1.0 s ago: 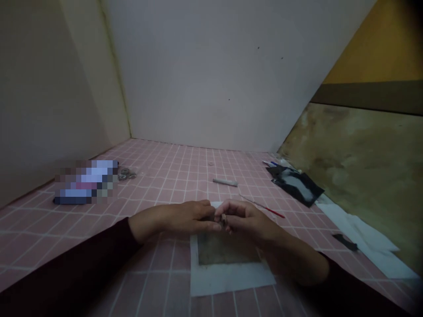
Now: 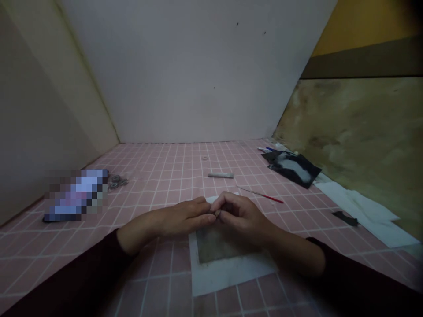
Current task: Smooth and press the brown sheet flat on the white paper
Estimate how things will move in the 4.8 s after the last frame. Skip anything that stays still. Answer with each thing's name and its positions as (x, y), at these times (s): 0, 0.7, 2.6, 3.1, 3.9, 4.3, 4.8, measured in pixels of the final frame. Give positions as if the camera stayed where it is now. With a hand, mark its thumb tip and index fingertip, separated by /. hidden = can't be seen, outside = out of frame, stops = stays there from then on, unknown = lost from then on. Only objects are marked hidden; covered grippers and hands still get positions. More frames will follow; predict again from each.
small metal ring: (218, 216) (217, 213) (216, 212) (212, 221) (200, 221) hidden hidden
right hand: (220, 215)/(216, 214) (221, 215)/(214, 211) (217, 212)/(218, 208) (217, 222)/(214, 223) (207, 222)/(209, 229) (206, 223)/(207, 229) (204, 230)/(206, 237)

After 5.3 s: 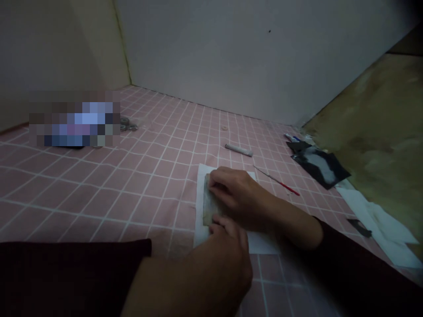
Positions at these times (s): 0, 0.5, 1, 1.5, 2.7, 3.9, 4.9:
left hand: (245, 264)/(234, 235) (244, 270)/(235, 239) (239, 264)/(236, 237) (234, 267)/(237, 239) (238, 263)/(233, 238) (240, 265)/(235, 238) (245, 270)/(239, 235)
right hand: (217, 191)/(218, 198) (216, 200)/(219, 206) (217, 194)/(218, 200) (224, 181)/(223, 180) (218, 197)/(219, 202) (219, 195)/(223, 200) (219, 206)/(222, 210)

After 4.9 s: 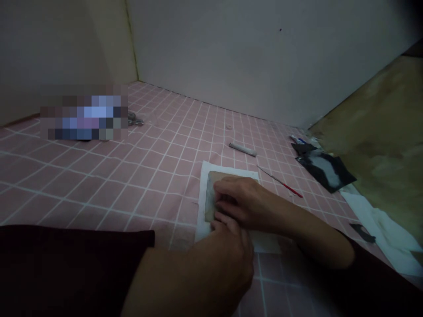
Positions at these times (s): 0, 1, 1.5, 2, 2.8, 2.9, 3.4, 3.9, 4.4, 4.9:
right hand: (221, 202)/(224, 206) (220, 201)/(224, 205) (220, 198)/(222, 202) (219, 202)/(221, 208) (219, 195)/(221, 199) (219, 190)/(220, 195) (221, 197)/(223, 201) (220, 188)/(219, 192) (223, 183)/(223, 183) (225, 182)/(224, 183)

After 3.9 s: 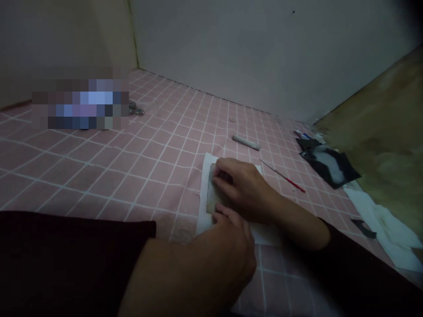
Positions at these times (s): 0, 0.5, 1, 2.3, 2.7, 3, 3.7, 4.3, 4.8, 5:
small metal ring: hidden (226, 180) (226, 178) (216, 183) (218, 194) (218, 185) (217, 187) (213, 176) hidden hidden
right hand: (223, 182)/(222, 186) (227, 177)/(227, 177) (229, 176)/(227, 176) (222, 185)/(219, 188) (220, 189)/(221, 191) (221, 185)/(222, 188) (221, 186)/(222, 188) (221, 182)/(221, 183) (228, 195)/(226, 199) (225, 192)/(223, 196)

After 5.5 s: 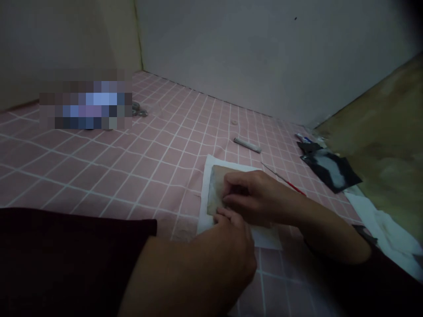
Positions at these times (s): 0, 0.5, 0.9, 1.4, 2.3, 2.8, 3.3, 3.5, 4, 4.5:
right hand: (227, 196)/(226, 200) (224, 190)/(224, 193) (224, 190)/(224, 193) (225, 194)/(226, 197) (225, 187)/(225, 191) (226, 186)/(226, 190) (226, 179)/(226, 183) (226, 181)/(227, 185) (224, 185)/(224, 189) (225, 198)/(224, 202)

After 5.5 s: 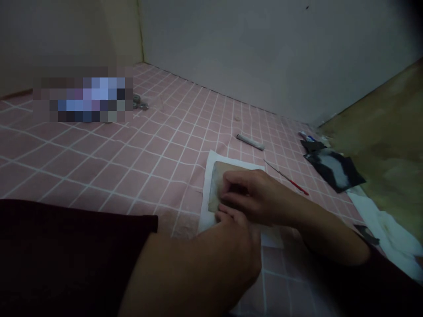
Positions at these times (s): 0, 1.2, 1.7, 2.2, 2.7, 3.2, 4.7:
small metal ring: hidden (237, 179) (234, 175) (218, 188) (215, 190) hidden hidden
left hand: (247, 263)/(244, 236) (249, 255)/(244, 230) (251, 257)/(244, 230) (249, 265)/(242, 235) (249, 264)/(243, 235) (247, 271)/(244, 240) (247, 272)/(241, 241)
right hand: (228, 196)/(228, 200) (238, 178)/(237, 178) (237, 175)/(231, 172) (226, 189)/(222, 190) (225, 194)/(224, 198) (226, 196)/(229, 204) (225, 192)/(225, 199)

